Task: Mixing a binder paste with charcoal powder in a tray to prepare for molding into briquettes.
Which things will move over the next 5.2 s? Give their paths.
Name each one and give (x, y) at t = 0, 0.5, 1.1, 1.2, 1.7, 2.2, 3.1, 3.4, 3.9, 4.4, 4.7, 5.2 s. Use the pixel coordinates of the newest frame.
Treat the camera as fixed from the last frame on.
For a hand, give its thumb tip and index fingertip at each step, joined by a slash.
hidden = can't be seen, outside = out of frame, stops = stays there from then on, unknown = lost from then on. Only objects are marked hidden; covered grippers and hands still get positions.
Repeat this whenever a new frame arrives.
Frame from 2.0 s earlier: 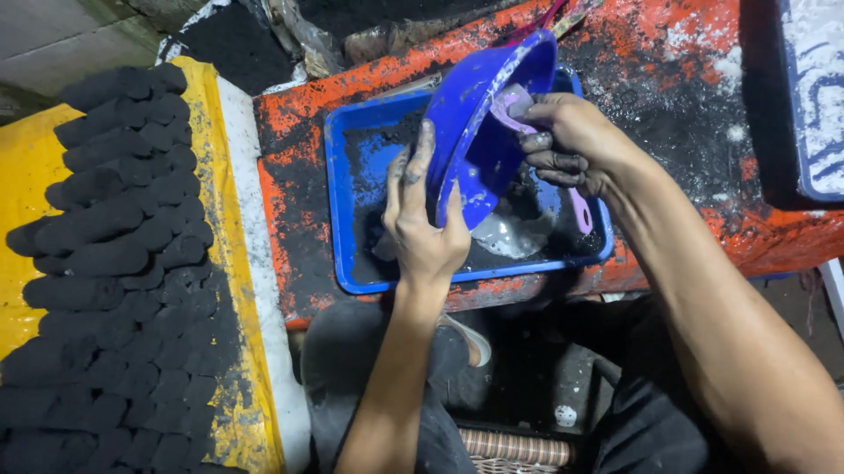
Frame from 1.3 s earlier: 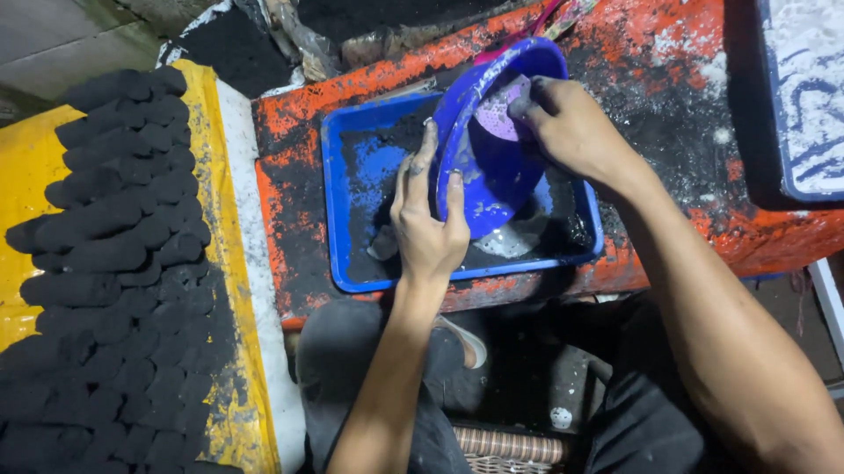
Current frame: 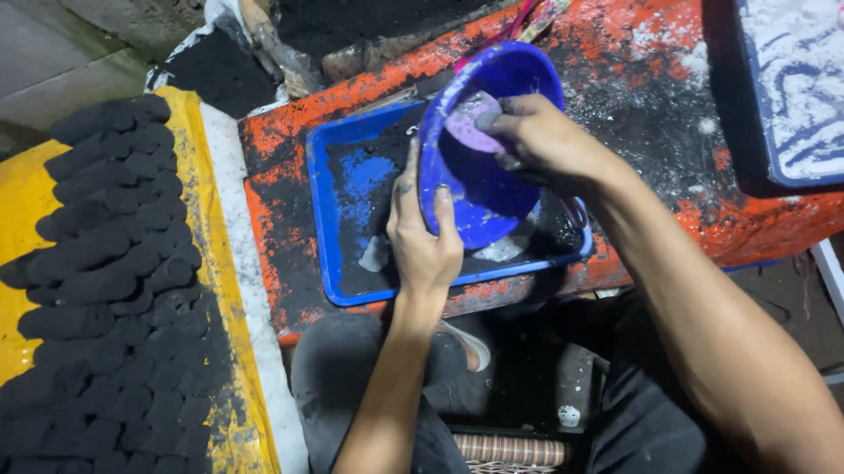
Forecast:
round blue plastic bowl: (488, 145) (464, 137) (306, 128) (312, 128) (320, 129) (322, 129) (318, 132) (341, 132) (488, 176) (500, 138) (623, 68) (642, 83)
light purple plastic spoon: (512, 147) (521, 148) (548, 157) (551, 154) (547, 152) (527, 156) (515, 157) (538, 134) (517, 158) (647, 90) stops
left hand: (437, 187)/(415, 141) (399, 182)/(372, 143) (263, 186)/(225, 185) (265, 185)/(229, 186) (266, 183)/(225, 176) (269, 185)/(229, 178) (266, 184)/(234, 176) (283, 187)/(262, 177) (431, 199)/(412, 184) (443, 198)/(426, 175) (498, 236)/(469, 171) (487, 231)/(444, 188)
right hand: (483, 127)/(479, 134) (506, 132)/(506, 137) (510, 154)/(516, 150) (507, 158)/(522, 150) (505, 167)/(526, 155) (502, 160)/(504, 124) (497, 176)/(497, 151) (518, 143)/(527, 121) (519, 177)/(511, 147) (567, 171)/(554, 169) (694, 109)/(673, 105) (669, 145)/(682, 144)

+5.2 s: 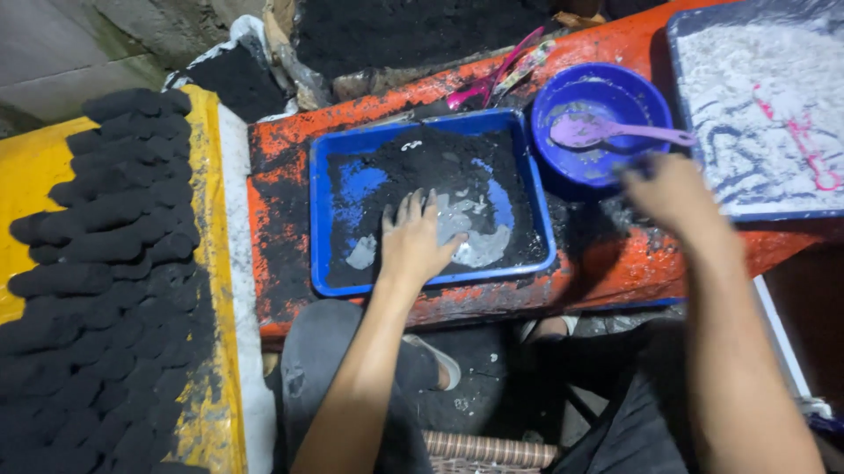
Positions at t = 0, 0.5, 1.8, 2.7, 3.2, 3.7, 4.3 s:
left hand: (465, 232)/(431, 193) (476, 248)/(431, 201) (413, 204)/(410, 196) (426, 200)/(416, 176) (424, 195)/(412, 185) (424, 193)/(416, 180) (419, 177)/(408, 178)
right hand: (616, 168)/(628, 170) (493, 259)/(499, 205) (449, 244)/(425, 186) (451, 192)/(451, 173) (461, 203)/(465, 189) (459, 193)/(459, 181) (456, 206)/(449, 172)

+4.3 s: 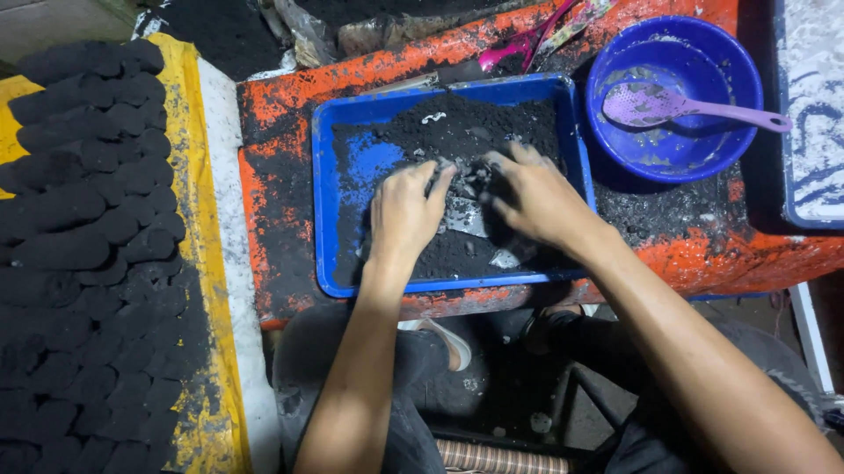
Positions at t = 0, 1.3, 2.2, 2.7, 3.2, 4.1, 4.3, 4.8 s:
left hand: (451, 168)/(435, 164) (459, 174)/(446, 148) (461, 177)/(440, 162) (453, 162)/(438, 165) (447, 161)/(437, 211) (469, 233)/(459, 167) (461, 219)/(461, 179) (452, 198)/(443, 167)
right hand: (492, 202)/(485, 159) (491, 203)/(495, 194) (493, 194)/(511, 189) (506, 184)/(519, 189) (498, 174)/(516, 187) (535, 266)/(496, 190) (531, 252)/(500, 183) (509, 211)/(495, 178)

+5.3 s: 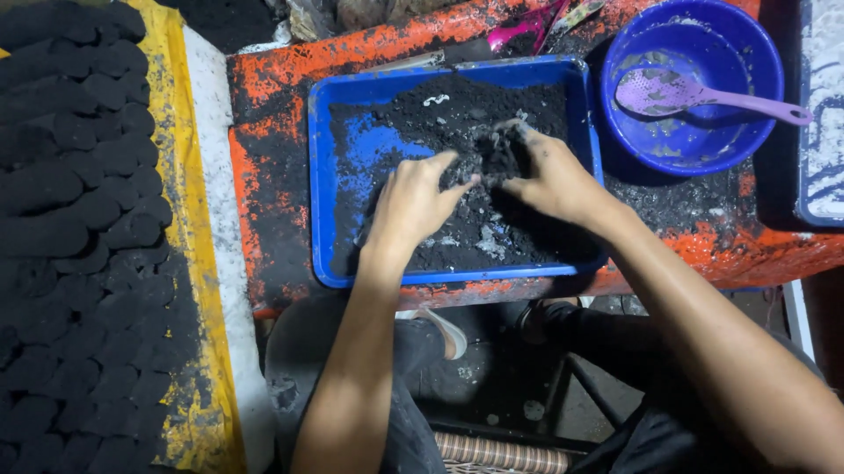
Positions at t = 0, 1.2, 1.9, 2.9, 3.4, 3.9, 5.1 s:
black charcoal and paste mixture: (477, 176) (481, 174) (480, 174) (483, 183) (478, 221) (485, 222) (478, 191)
left hand: (466, 185)/(456, 156) (469, 160)/(459, 184) (468, 156)/(463, 165) (461, 169)/(454, 177) (453, 251)/(451, 235) (429, 249)/(431, 219) (435, 196)/(417, 183)
right hand: (485, 176)/(491, 158) (508, 165)/(507, 159) (503, 160)/(508, 157) (520, 167)/(530, 167) (528, 232)/(529, 228) (524, 294)/(542, 224) (519, 182)/(522, 186)

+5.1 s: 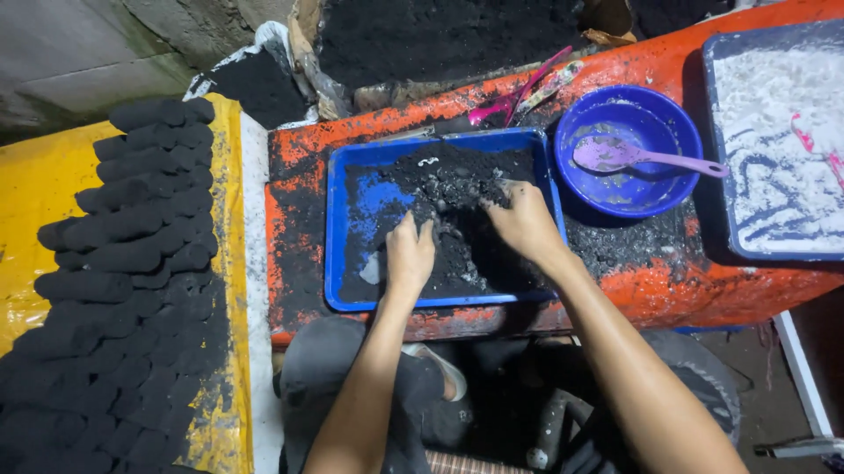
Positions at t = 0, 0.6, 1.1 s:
left hand: (427, 222)/(414, 214) (438, 221)/(428, 202) (443, 215)/(439, 215)
right hand: (489, 209)/(492, 212) (495, 200)/(500, 215) (471, 223)/(487, 225)

